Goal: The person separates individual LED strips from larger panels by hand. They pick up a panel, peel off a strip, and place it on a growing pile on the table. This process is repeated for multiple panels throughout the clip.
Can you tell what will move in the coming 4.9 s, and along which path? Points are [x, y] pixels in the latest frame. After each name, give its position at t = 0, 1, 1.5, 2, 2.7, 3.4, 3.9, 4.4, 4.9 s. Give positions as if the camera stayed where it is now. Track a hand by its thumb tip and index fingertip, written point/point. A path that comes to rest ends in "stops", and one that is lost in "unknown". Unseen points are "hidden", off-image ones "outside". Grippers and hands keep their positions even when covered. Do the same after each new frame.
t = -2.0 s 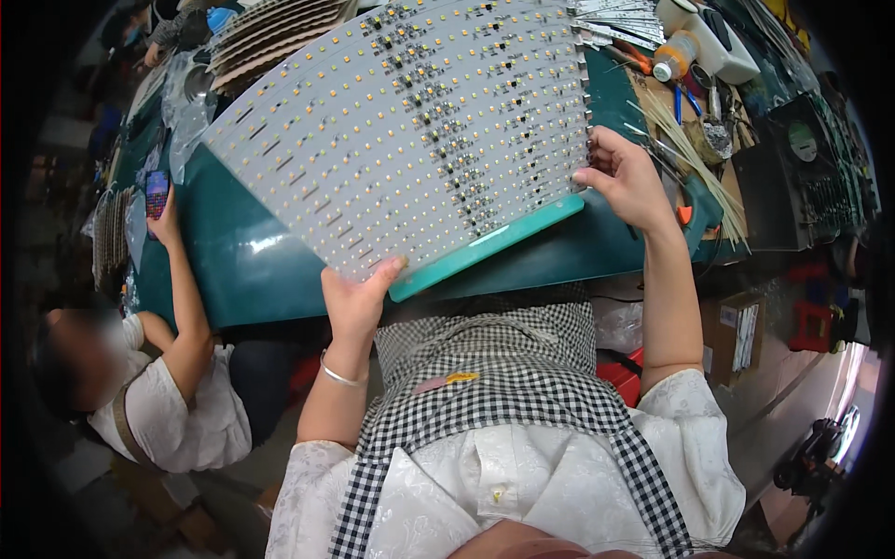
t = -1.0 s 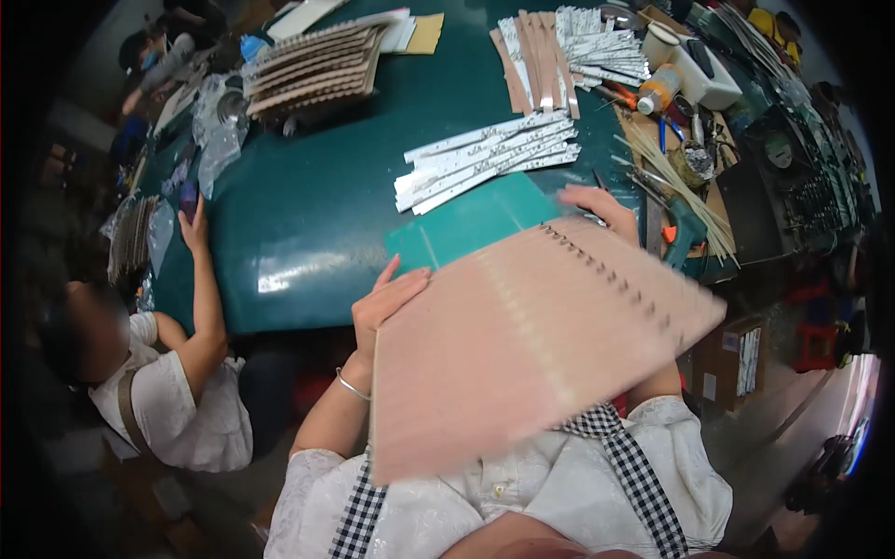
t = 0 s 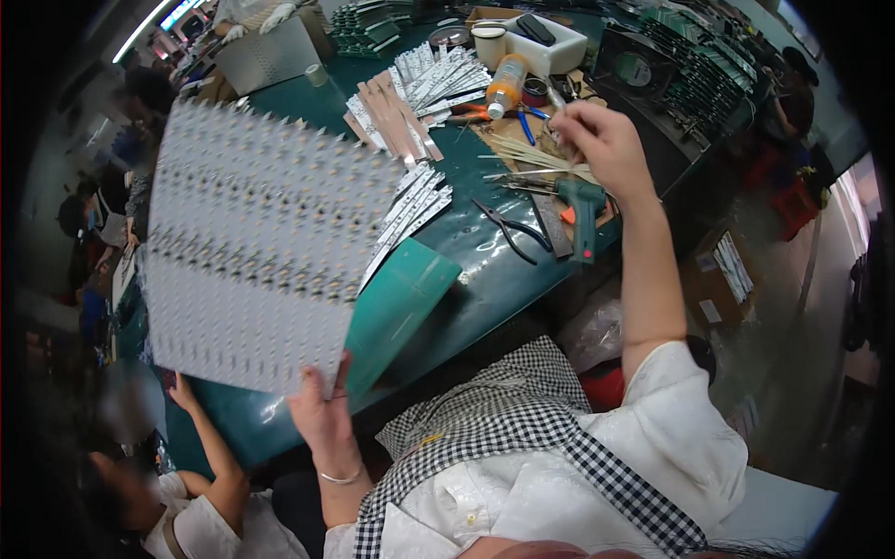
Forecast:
large white LED circuit panel: [263, 254] [331, 279] [329, 280] [344, 301] [461, 385] [341, 364] [305, 287] [335, 283] [450, 375]
left hand: [308, 367]/[293, 344] [341, 379]/[325, 362] [338, 372]/[313, 351] [351, 388]/[327, 376] [366, 401]/[363, 390] [309, 377]/[301, 366] [326, 382]/[306, 365] [349, 378]/[329, 362] [359, 384]/[352, 370]
right hand: [552, 125]/[550, 130] [443, 256]/[428, 233] [454, 255]/[448, 235] [455, 256]/[443, 238] [450, 259]/[451, 249] [447, 215]/[444, 210] [423, 202]/[414, 188] [451, 250]/[439, 230] [455, 259]/[449, 241]

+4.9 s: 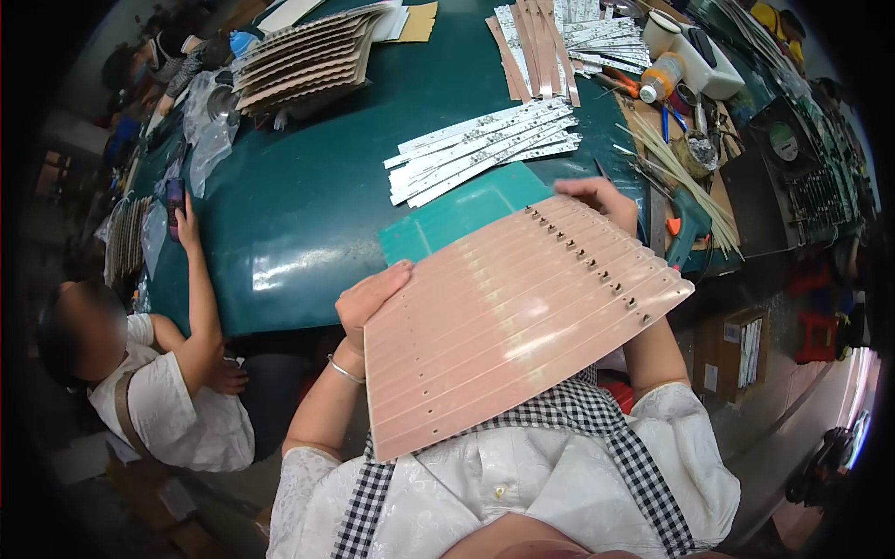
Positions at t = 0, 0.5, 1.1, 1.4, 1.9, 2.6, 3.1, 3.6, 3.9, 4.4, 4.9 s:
large white LED circuit panel: [510, 321] [297, 135] [433, 175] [446, 171] [450, 186] [521, 312] [302, 143] [436, 183] [440, 181] [498, 293] [448, 205]
left hand: [407, 291]/[406, 272] [330, 252]/[309, 230] [386, 273]/[366, 240] [401, 257]/[385, 229] [409, 272]/[398, 254] [419, 303]/[414, 294] [323, 259]/[299, 237] [399, 285]/[374, 255] [394, 269]/[369, 234] [414, 309]/[418, 294] [402, 279]/[384, 256]
right hand: [565, 207]/[565, 187] [566, 129]/[568, 122] [556, 190]/[558, 167] [562, 189]/[565, 161] [575, 195]/[572, 170] [572, 199]/[573, 188] [558, 130]/[559, 123] [554, 194]/[547, 169] [556, 195]/[561, 179] [571, 207]/[569, 197] [562, 199]/[560, 175]

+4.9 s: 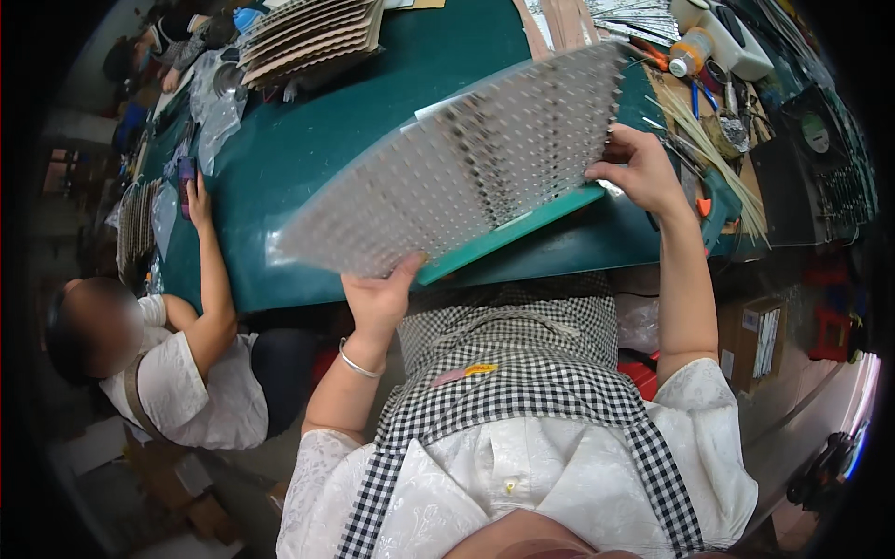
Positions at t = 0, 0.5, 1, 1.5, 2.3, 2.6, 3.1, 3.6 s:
large white LED circuit panel: [468, 175] [528, 284] [340, 119] [461, 163] [521, 267] [505, 233] [400, 128] [469, 163]
left hand: [419, 253]/[400, 229] [428, 278]/[429, 263] [338, 234]/[315, 210] [406, 258]/[385, 226] [446, 278]/[444, 267] [411, 257]/[409, 244] [370, 232]/[348, 205] [415, 233]/[397, 198]
right hand: [590, 171]/[588, 146] [591, 175]/[593, 162] [582, 86]/[584, 76] [583, 169]/[581, 149] [609, 182]/[613, 164] [603, 167]/[598, 154] [586, 77]/[588, 74] [575, 158]/[583, 147]

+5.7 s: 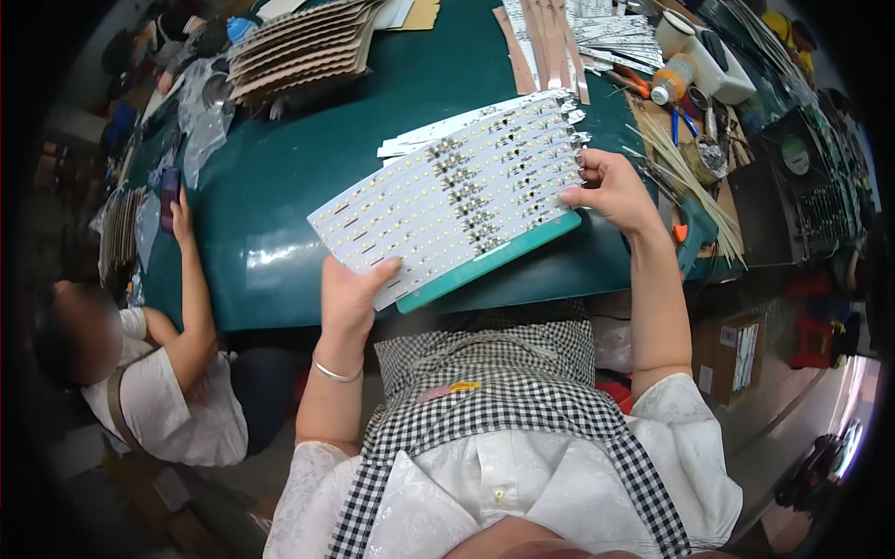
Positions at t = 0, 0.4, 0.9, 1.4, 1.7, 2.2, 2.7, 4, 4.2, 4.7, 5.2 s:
large white LED circuit panel: [454, 193] [481, 227] [495, 265] [344, 159] [441, 219] [459, 209] [476, 220] [434, 190] [445, 206] [460, 210] [458, 212]
left hand: [390, 262]/[378, 229] [412, 280]/[402, 266] [419, 292]/[419, 274] [312, 263]/[284, 239] [380, 286]/[356, 256] [399, 268]/[379, 233] [408, 273]/[401, 256] [355, 272]/[341, 242] [367, 277]/[354, 249] [370, 266]/[355, 235] [385, 265]/[369, 236]
right hand: [565, 197]/[561, 173] [575, 209]/[574, 184] [580, 194]/[577, 186] [566, 120]/[568, 113] [549, 187]/[542, 162] [562, 192]/[559, 173] [574, 201]/[570, 176] [557, 153]/[544, 143] [556, 205]/[558, 174] [555, 208]/[562, 173] [561, 196]/[564, 178]

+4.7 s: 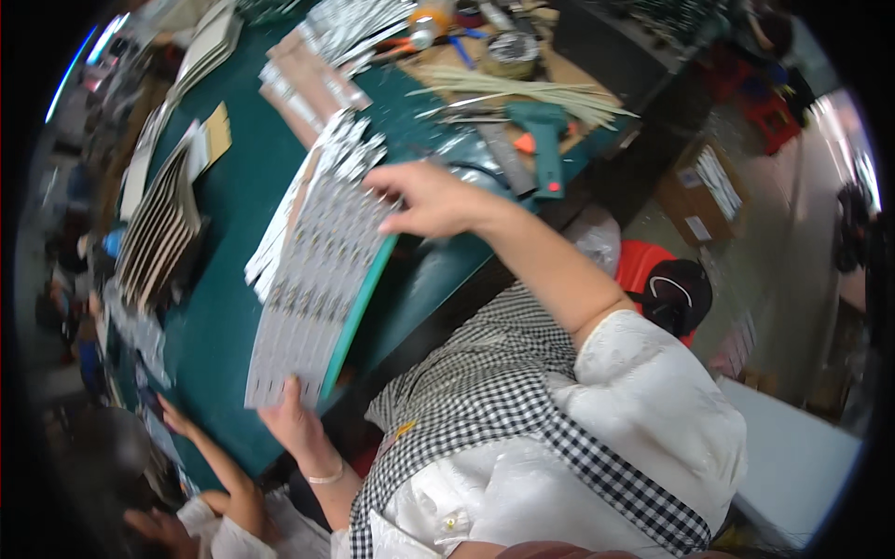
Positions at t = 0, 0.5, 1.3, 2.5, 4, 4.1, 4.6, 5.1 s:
large white LED circuit panel: [315, 291] [315, 293] [342, 302] [318, 298] [334, 302] [339, 300] [235, 305] [284, 297]
left hand: [292, 375]/[270, 358] [297, 369]/[278, 353] [323, 375]/[313, 370] [303, 378]/[285, 357] [318, 373]/[310, 364] [321, 374]/[314, 366] [270, 395]/[252, 385] [287, 391]/[270, 376]
right hand: [384, 228]/[370, 194] [385, 213]/[379, 194] [405, 209]/[388, 197] [374, 216]/[354, 188] [398, 214]/[385, 201] [400, 211]/[387, 199] [395, 190]/[388, 180] [338, 176]/[329, 164]

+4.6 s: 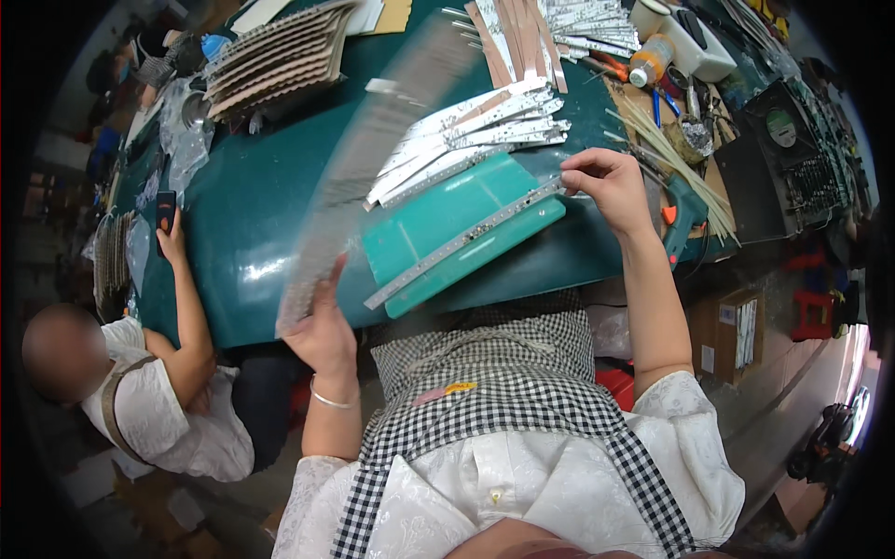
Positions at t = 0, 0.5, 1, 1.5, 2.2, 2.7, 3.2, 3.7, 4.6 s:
large white LED circuit panel: [357, 168] [406, 194] [455, 233] [458, 223] [456, 222] [459, 229] [474, 249] [370, 174] [458, 236]
narrow LED strip: hidden hidden hidden hidden hidden hidden hidden [470, 242] [442, 164]
left hand: [329, 280]/[316, 257] [347, 285]/[332, 260] [390, 281]/[374, 254] [389, 267]/[379, 257] [389, 266]/[380, 259] [392, 278]/[383, 271] [407, 295]/[401, 289] [328, 266]/[326, 257] [394, 284]/[383, 263]
right hand: [564, 175]/[562, 163] [536, 130]/[528, 114] [546, 198]/[537, 156] [548, 191]/[540, 149] [551, 192]/[545, 149] [551, 193]/[549, 152] [562, 195]/[574, 178] [563, 180]/[561, 167] [546, 192]/[534, 167]

